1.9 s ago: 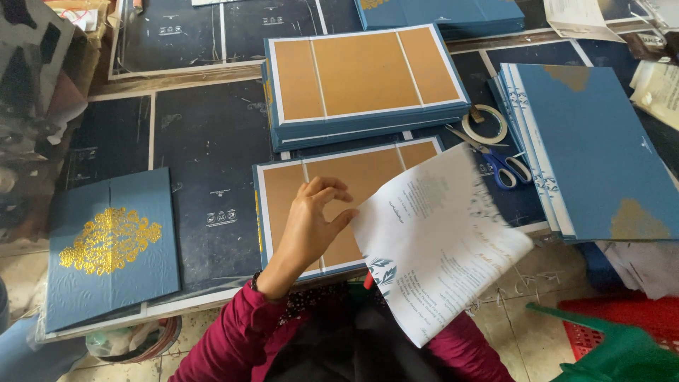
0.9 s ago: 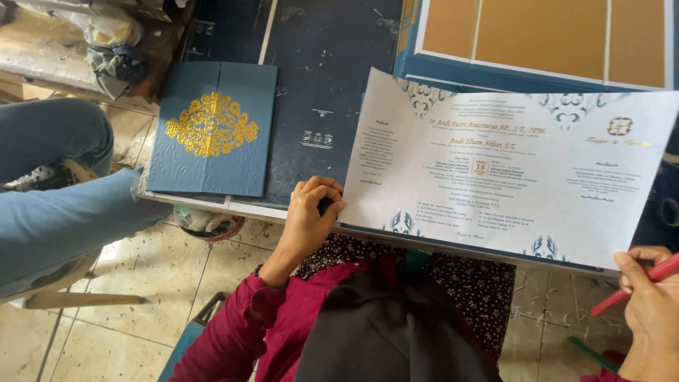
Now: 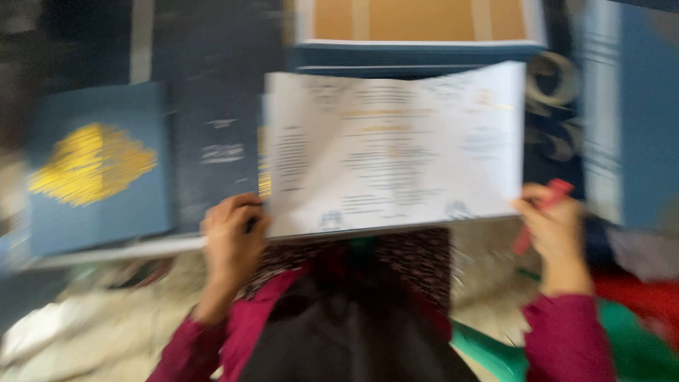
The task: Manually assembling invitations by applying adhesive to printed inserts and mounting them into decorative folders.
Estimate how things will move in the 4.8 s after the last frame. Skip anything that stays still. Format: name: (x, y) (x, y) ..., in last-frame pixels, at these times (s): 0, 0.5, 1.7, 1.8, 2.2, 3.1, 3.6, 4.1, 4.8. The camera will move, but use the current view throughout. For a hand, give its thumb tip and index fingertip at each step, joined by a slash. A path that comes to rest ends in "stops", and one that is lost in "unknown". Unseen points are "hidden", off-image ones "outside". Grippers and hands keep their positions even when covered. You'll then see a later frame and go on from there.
white printed invitation insert: (395, 155) (370, 158) (380, 159) (377, 159) (373, 153) (379, 160) (376, 164) (381, 158) (382, 160)
red pen-shaped craft knife: (541, 214) (538, 216) (526, 218) (524, 218) (526, 214) (537, 208) (514, 276) (464, 214) (463, 244)
left hand: (265, 218)/(264, 219) (261, 221)/(256, 220) (471, 172)/(474, 120) (490, 158)/(492, 109) (494, 151)/(483, 95) (390, 230)/(369, 168) (440, 207)/(424, 150) (451, 225)/(441, 162) (443, 221)/(427, 164)
right hand: (515, 203)/(521, 198) (504, 203)/(512, 205) (503, 207)/(507, 192) (503, 207)/(507, 192) (500, 205)/(505, 192) (505, 185)/(511, 184) (510, 234)/(513, 215) (445, 175)/(444, 155) (454, 221)/(454, 199)

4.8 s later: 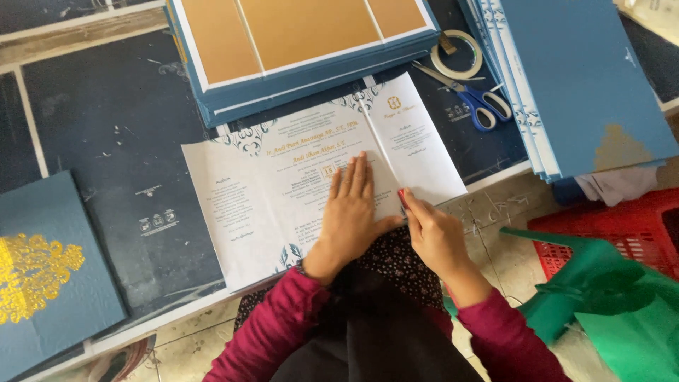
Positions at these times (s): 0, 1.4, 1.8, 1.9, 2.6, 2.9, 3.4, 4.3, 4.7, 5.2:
white printed invitation insert: (324, 177) (327, 179) (311, 188) (316, 183) (316, 177) (313, 188) (319, 182) (317, 187) stops
red pen-shaped craft knife: (424, 236) (415, 191) (379, 269) (333, 299) (287, 198) (324, 316) (307, 265) (416, 245) (495, 192) (446, 125)
left hand: (398, 220)/(368, 168) (218, 234)/(208, 239) (218, 231)/(213, 241) (216, 237)/(210, 245) (219, 238)/(212, 247) (221, 238)/(215, 246) (223, 237)/(215, 244) (204, 250)/(206, 254) (197, 250)/(185, 242) (190, 251)/(189, 245)
right hand: (410, 215)/(404, 194) (412, 160)/(407, 139) (368, 231)/(357, 213) (320, 264)/(310, 245) (260, 170)/(258, 158) (302, 279)/(295, 256) (282, 227)/(273, 204) (401, 210)/(379, 192) (456, 186)/(443, 172) (411, 120)/(395, 113)

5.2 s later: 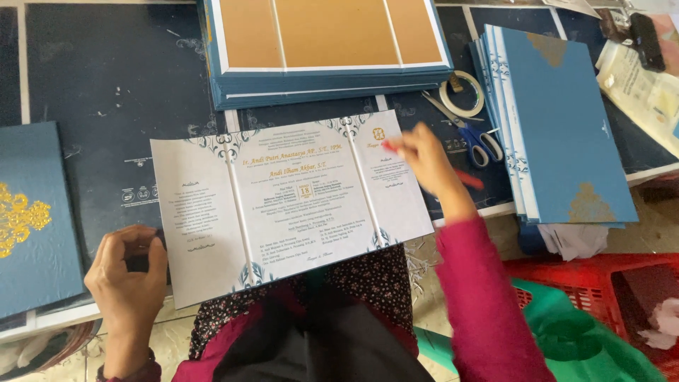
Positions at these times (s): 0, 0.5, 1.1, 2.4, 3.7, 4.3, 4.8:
white printed invitation insert: (297, 202) (298, 204) (295, 204) (279, 207) (262, 213) (257, 216) (264, 218)
red pen-shaped craft knife: (433, 164) (417, 139) (393, 153) (315, 176) (241, 187) (215, 215) (230, 223)
left hand: (150, 243)/(150, 237) (149, 243)/(150, 238) (149, 243)/(152, 239) (147, 249)/(136, 251) (136, 253)/(129, 257) (119, 258)/(114, 246) (128, 258)/(115, 246)
right hand: (401, 153)/(387, 143) (389, 132)/(376, 121) (360, 151)/(346, 142) (275, 176)/(273, 176) (193, 192)/(193, 193) (164, 227)/(179, 233) (178, 233)/(168, 243)

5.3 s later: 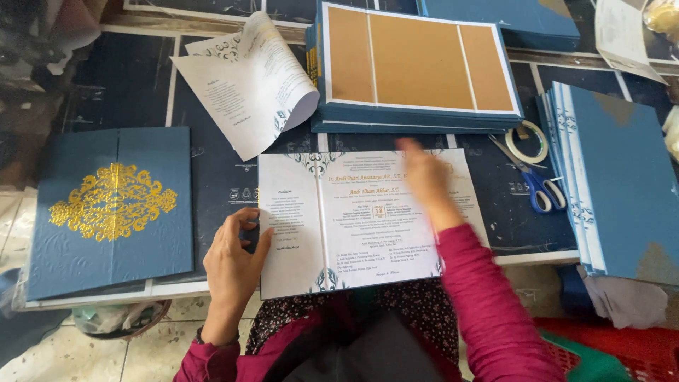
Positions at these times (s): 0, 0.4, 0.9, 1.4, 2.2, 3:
white printed invitation insert: (376, 219) (378, 218) (396, 209) (392, 213) (398, 217) (398, 214)
red pen-shaped craft knife: (426, 189) (371, 199) (460, 192) (317, 208) (441, 319) (400, 313)
left hand: (269, 233)/(254, 218) (284, 261)/(267, 226) (306, 297)/(297, 229) (309, 295)/(271, 206) (312, 296)/(292, 217) (318, 294)/(291, 213)
right hand: (404, 158)/(398, 148) (359, 175)/(352, 159) (454, 159)/(455, 149) (293, 201)/(284, 197) (432, 288)/(437, 257) (390, 290)/(397, 257)

